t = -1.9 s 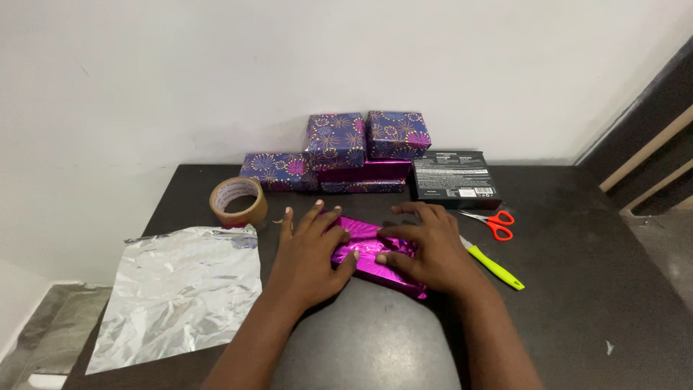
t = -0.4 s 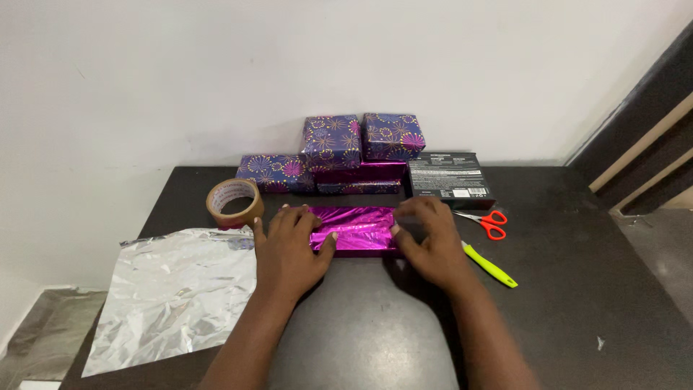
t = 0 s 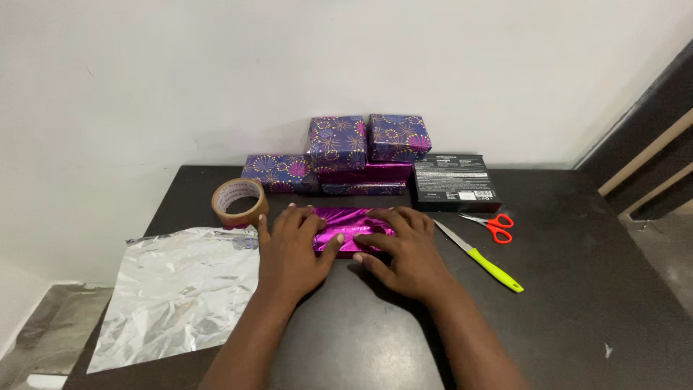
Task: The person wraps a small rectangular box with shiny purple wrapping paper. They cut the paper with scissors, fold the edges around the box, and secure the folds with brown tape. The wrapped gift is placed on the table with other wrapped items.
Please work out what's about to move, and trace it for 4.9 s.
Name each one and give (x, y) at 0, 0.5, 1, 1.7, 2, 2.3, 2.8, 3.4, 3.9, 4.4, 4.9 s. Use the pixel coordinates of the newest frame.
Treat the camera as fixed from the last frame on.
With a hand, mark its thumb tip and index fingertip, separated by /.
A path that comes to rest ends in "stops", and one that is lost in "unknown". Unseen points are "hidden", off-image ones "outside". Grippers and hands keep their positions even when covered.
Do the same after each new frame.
small box in shiny purple wrapping paper: (349, 232) (344, 231) (341, 231) (342, 237) (343, 237) (344, 236) (346, 244) stops
brown tape roll: (239, 204) (239, 204) (239, 204) (239, 204) (236, 205) (286, 181) (340, 210) (344, 212) (353, 208) (330, 206) (363, 210)
left hand: (335, 238)/(320, 223) (330, 237)/(325, 225) (332, 239)/(328, 227) (319, 231)/(311, 217) (261, 220)/(249, 205) (297, 218)/(296, 202) (348, 248)/(335, 228) (341, 247)/(340, 216) (327, 226)/(313, 195) (333, 231)/(334, 221) (351, 239)/(355, 230)
right hand: (359, 259)/(359, 239) (351, 250)/(358, 241) (348, 241)/(362, 240) (358, 243)/(356, 234) (359, 242)/(356, 233) (360, 241)/(358, 232) (360, 243)/(365, 234) (357, 243)/(361, 210) (368, 237)/(378, 214) (357, 245)/(363, 223) (365, 237)/(366, 217)

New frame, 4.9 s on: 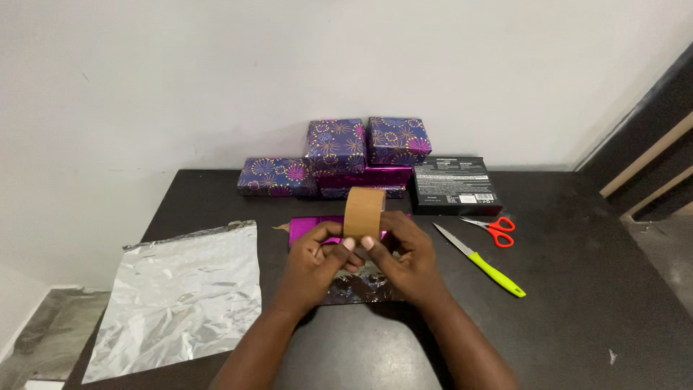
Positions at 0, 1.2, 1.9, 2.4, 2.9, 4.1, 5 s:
brown tape roll: (364, 214) (357, 210) (356, 212) (357, 210) (360, 213) (342, 211) (343, 208)
orange-handled scissors: (492, 227) (492, 227) (492, 227) (492, 227) (492, 227) (484, 227) (344, 250)
left hand: (352, 243)/(356, 233) (333, 231)/(331, 221) (340, 234)/(328, 222) (341, 232)/(337, 216) (334, 225)/(330, 221) (311, 211)/(308, 211) (305, 211)/(308, 214)
right hand: (366, 241)/(367, 221) (363, 249)/(357, 232) (357, 249)/(356, 232) (357, 245)/(360, 230) (357, 240)/(357, 220) (485, 230)/(497, 217) (347, 263)/(341, 249)

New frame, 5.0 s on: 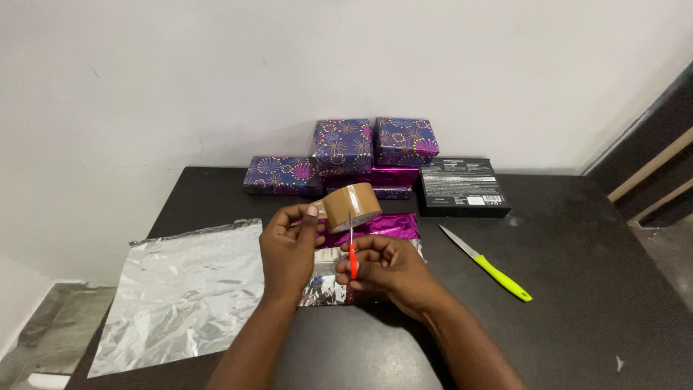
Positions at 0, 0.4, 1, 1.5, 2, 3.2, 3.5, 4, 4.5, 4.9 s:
brown tape roll: (352, 207) (363, 207) (375, 213) (378, 216) (377, 202) (445, 216) (429, 213) (474, 196) (481, 218) (481, 218)
orange-handled scissors: (353, 249) (348, 259) (350, 250) (353, 247) (375, 235) (483, 216) (488, 227) (500, 250) stops
small piece of brown tape: hidden hidden hidden hidden (336, 215) (338, 215) (339, 216) (342, 216) (369, 236) (365, 232)
left hand: (313, 209)/(316, 212) (324, 210)/(326, 213) (332, 214)/(335, 218) (333, 214)/(336, 218) (331, 214)/(335, 218) (337, 217)/(336, 221) (339, 219)/(336, 221) (342, 220)/(339, 223) (356, 238)/(355, 234) (359, 239)/(353, 224)
right hand: (355, 263)/(348, 249) (351, 268)/(340, 267) (344, 263)/(337, 253) (349, 257)/(338, 251) (372, 248)/(367, 239) (492, 222)/(493, 215) (460, 199)/(472, 210) (492, 199)/(502, 206) (366, 248)/(371, 218) (374, 238)/(377, 232)

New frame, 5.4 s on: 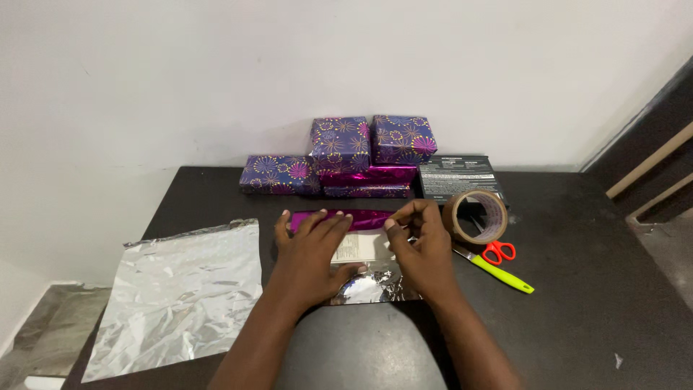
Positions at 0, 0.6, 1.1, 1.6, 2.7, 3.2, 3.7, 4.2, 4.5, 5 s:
small piece of brown tape: (398, 224) (369, 240) (375, 239) (377, 236) hidden hidden hidden hidden hidden hidden
left hand: (364, 270)/(350, 216) (355, 271)/(352, 241) (354, 316)/(343, 272) (352, 275)/(346, 260) (324, 250)/(319, 235) (324, 247)/(314, 238) stops
right hand: (389, 223)/(400, 213) (368, 248)/(373, 234) (372, 247)/(378, 227) (371, 246)/(380, 223) (373, 244)/(383, 226) (376, 252)/(384, 231) (406, 247)/(414, 222) (416, 231)/(430, 215) (406, 231)/(424, 218) (365, 243)/(376, 222)

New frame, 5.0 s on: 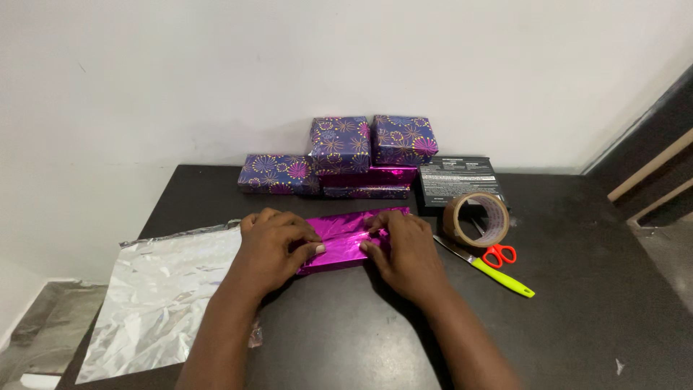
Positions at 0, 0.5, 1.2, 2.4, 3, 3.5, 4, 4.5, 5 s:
left hand: (322, 248)/(313, 244) (296, 247)/(277, 246) (308, 247)/(296, 261) (339, 240)/(330, 222) (348, 250)/(345, 238) (346, 249)/(344, 240) (346, 248)/(343, 239) (342, 249)/(344, 239) (343, 249)/(345, 219)
right hand: (364, 245)/(375, 224) (364, 239)/(379, 222) (365, 239)/(379, 222) (364, 240)/(378, 219) (369, 244)/(375, 226) (363, 252)/(363, 238) (362, 245)/(364, 235) (359, 245)/(362, 232) (360, 231)/(363, 212)

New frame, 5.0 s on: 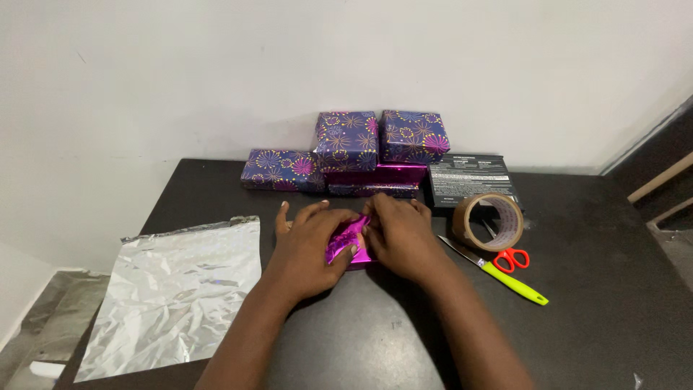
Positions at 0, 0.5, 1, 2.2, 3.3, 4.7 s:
small box in shiny purple wrapping paper: (352, 238) (353, 239) (356, 242) (345, 229) (382, 193) (338, 212)
small piece of brown tape: (362, 241) (361, 242) (360, 246) (358, 239) (375, 193) hidden
left hand: (350, 251)/(353, 220) (340, 241)/(338, 229) (304, 206)/(291, 187) (321, 218)/(287, 181) (323, 216)/(323, 193) (324, 226)/(315, 189)
right hand: (368, 232)/(371, 213) (363, 257)/(372, 224) (361, 282)/(370, 217) (349, 247)/(372, 200) (395, 200)/(396, 183) (364, 230)/(369, 184)

